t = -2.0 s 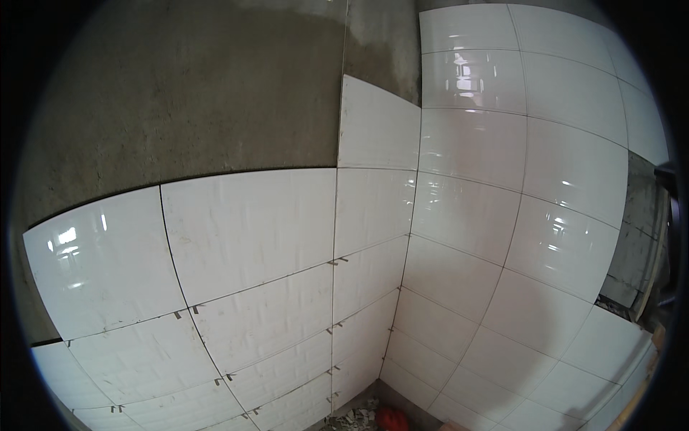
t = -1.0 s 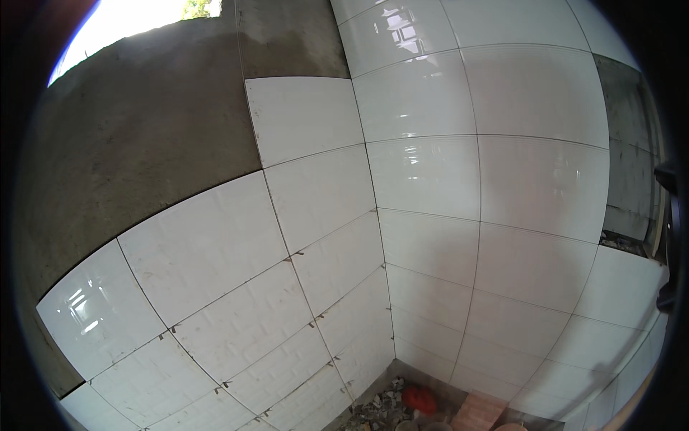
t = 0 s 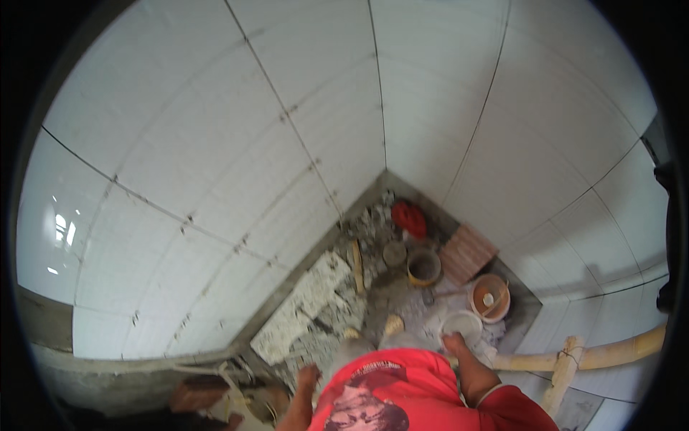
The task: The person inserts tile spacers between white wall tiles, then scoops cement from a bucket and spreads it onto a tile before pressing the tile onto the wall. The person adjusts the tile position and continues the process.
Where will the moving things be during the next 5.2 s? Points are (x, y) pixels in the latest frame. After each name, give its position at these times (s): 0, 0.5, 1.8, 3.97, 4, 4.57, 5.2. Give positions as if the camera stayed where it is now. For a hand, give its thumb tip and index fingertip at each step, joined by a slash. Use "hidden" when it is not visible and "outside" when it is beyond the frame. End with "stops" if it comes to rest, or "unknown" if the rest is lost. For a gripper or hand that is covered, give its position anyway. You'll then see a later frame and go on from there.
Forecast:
tile with reddish-brown back: hidden hidden (190, 408) (190, 419) (191, 418) (206, 385) (311, 309)
left hand: (318, 377)/(314, 374) (313, 373)/(315, 373) outside outside outside outside (316, 346)/(321, 345)
right hand: (441, 337)/(447, 337) (445, 329)/(444, 331) (303, 309)/(308, 310) (192, 408)/(193, 403) (192, 407)/(192, 401) (225, 377)/(225, 371) (330, 308)/(339, 308)

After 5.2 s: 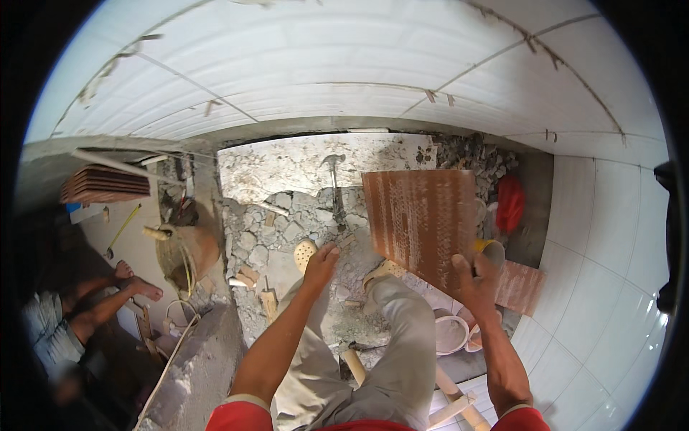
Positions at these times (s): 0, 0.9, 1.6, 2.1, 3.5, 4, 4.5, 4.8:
tile with reddish-brown back: (421, 224) (391, 188) (389, 187) (398, 178) (386, 187) stops
orange cement bucket with yellow handle: (186, 256) (186, 256) (186, 256) (186, 256) (270, 231) (284, 239) (289, 221) (279, 229)
wooden-handled trowel: (159, 234) (159, 234) (159, 234) (159, 234) (159, 234) (159, 234) (314, 213) (309, 211)
left hand: (336, 247)/(334, 243) (343, 177)/(342, 177) (349, 180)/(344, 185) (266, 222)/(261, 212) (210, 258)/(225, 263) (251, 283)/(262, 294) (245, 264)/(256, 253) (230, 250)/(237, 242)
right hand: (457, 259)/(464, 269) (432, 211)/(433, 217) (430, 208)/(434, 214) (447, 214)/(449, 215) (426, 195)/(425, 194) (338, 249)/(327, 226) (311, 234)/(314, 223) (316, 241)/(316, 229)

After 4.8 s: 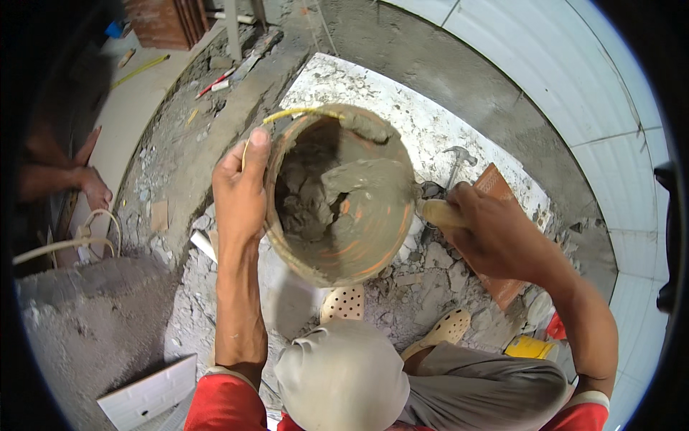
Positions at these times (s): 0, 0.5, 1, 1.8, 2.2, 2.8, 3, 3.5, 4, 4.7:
orange cement bucket with yellow handle: (340, 195) (355, 216) (362, 216) (358, 231) (347, 232) (347, 222) (341, 217) (323, 206) (324, 205) (336, 209)
wooden-handled trowel: (404, 197) (362, 219) (394, 208) (388, 235) (359, 250) (341, 267) (348, 260) (453, 262) (533, 252) (561, 265)
left hand: (260, 135)/(276, 145) (329, 148)/(333, 165) (342, 159)/(339, 173) (339, 228)/(329, 238) (280, 225)/(287, 235) (286, 210)/(294, 211) (265, 195)/(275, 195) (238, 171)/(254, 170) (253, 163)/(266, 167) (268, 173)/(270, 166)
right hand: (453, 230)/(460, 209) (396, 248)/(384, 211) (432, 248)/(423, 218) (407, 255)/(415, 245) (380, 269)/(388, 258) (371, 289)/(376, 277) (388, 288)/(392, 274) (491, 301)/(488, 285) (532, 288)/(539, 274) (547, 302)/(556, 288)

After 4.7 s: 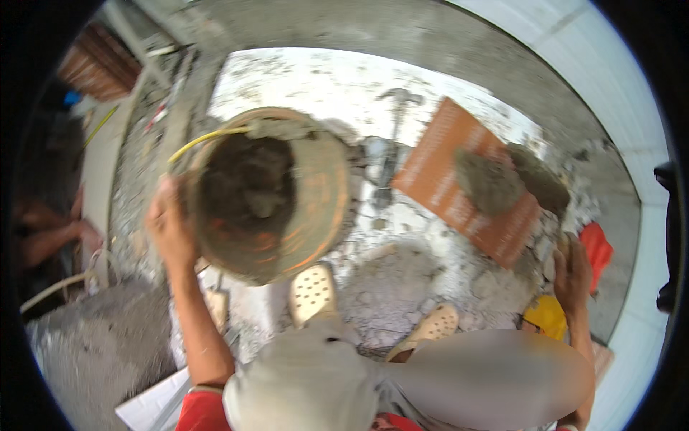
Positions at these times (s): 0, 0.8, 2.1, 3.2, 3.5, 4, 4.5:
orange cement bucket with yellow handle: (269, 195) (264, 201) (266, 206) (260, 218) (255, 211) (254, 208) (249, 205)
wooden-handled trowel: (547, 199) (290, 217) (313, 196) (302, 238) (281, 250) (304, 236) (504, 195)
left hand: (170, 185)/(181, 177) (177, 191)/(198, 191) (188, 209)/(208, 210) (181, 247)/(204, 248) (173, 243)/(196, 238) (164, 234)/(185, 231) (144, 228)/(169, 216)
right hand: (557, 255)/(566, 234) (328, 250)/(313, 222) (343, 234)/(337, 215) (311, 251)/(324, 246) (295, 262)/(311, 260) (337, 249)/(355, 262) (532, 244)/(527, 234)

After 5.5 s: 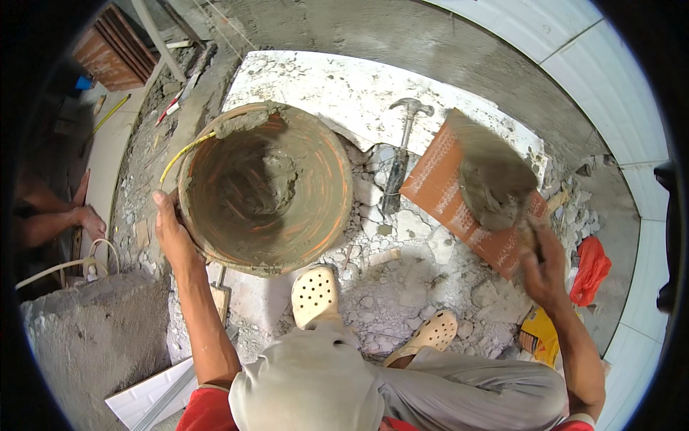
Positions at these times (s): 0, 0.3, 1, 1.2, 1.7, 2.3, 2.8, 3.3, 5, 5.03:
orange cement bucket with yellow handle: (266, 187) (263, 186) (257, 194) (260, 192) (266, 193) (298, 199) (286, 190) (239, 173) (135, 169) (135, 169)
wooden-handled trowel: (506, 183) (329, 206) (383, 246) (419, 248) (373, 241) (378, 202) (357, 253) (554, 214) (522, 234) (522, 234)
left hand: (157, 195)/(188, 186) (152, 186)/(183, 181) (158, 195)/(176, 191) (155, 194)/(177, 189) (161, 191)/(184, 187) (217, 191)/(238, 197) (191, 182)/(217, 185) (126, 184)/(152, 178) (151, 173)/(163, 168) (156, 166)/(169, 162)
right hand: (525, 247)/(525, 222) (378, 242)/(367, 215) (425, 269)/(416, 255) (454, 270)/(446, 254) (406, 263)/(421, 283) (402, 216)/(420, 217) (405, 255)/(420, 276) (563, 243)/(567, 229) (533, 262)/(535, 265) (533, 260)/(535, 263)

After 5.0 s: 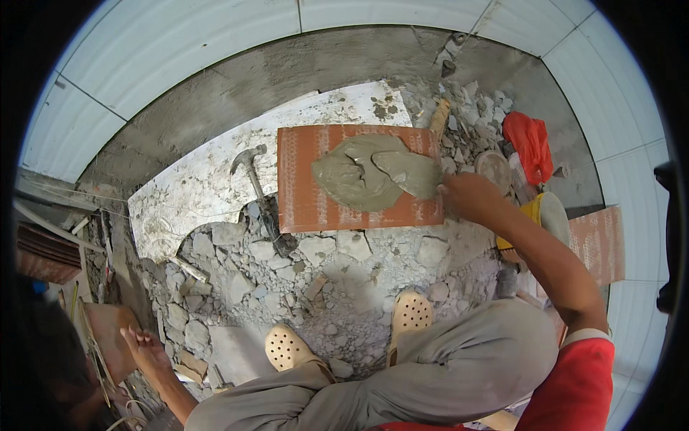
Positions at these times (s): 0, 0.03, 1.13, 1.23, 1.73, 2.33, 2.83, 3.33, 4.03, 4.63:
wooden-handled trowel: (416, 176) (416, 176) (445, 169) (427, 183) (409, 151) (363, 143) (407, 173) (362, 172) (357, 145) (371, 158)
left hand: (123, 332)/(129, 324) (122, 326)/(128, 318) (268, 244)/(276, 210) (271, 243)/(278, 210) (264, 237)/(274, 217) (263, 227)/(271, 215) (275, 233)/(276, 205) (279, 236)/(278, 204) stops
right hand: (443, 191)/(453, 190) (443, 190)/(453, 188) (472, 180)/(481, 189) (453, 187)/(458, 207) (448, 159)/(448, 148) (390, 142)/(396, 133) (418, 172)/(425, 195) (359, 182)/(367, 201) (380, 152)/(388, 142) (391, 164)/(409, 182)

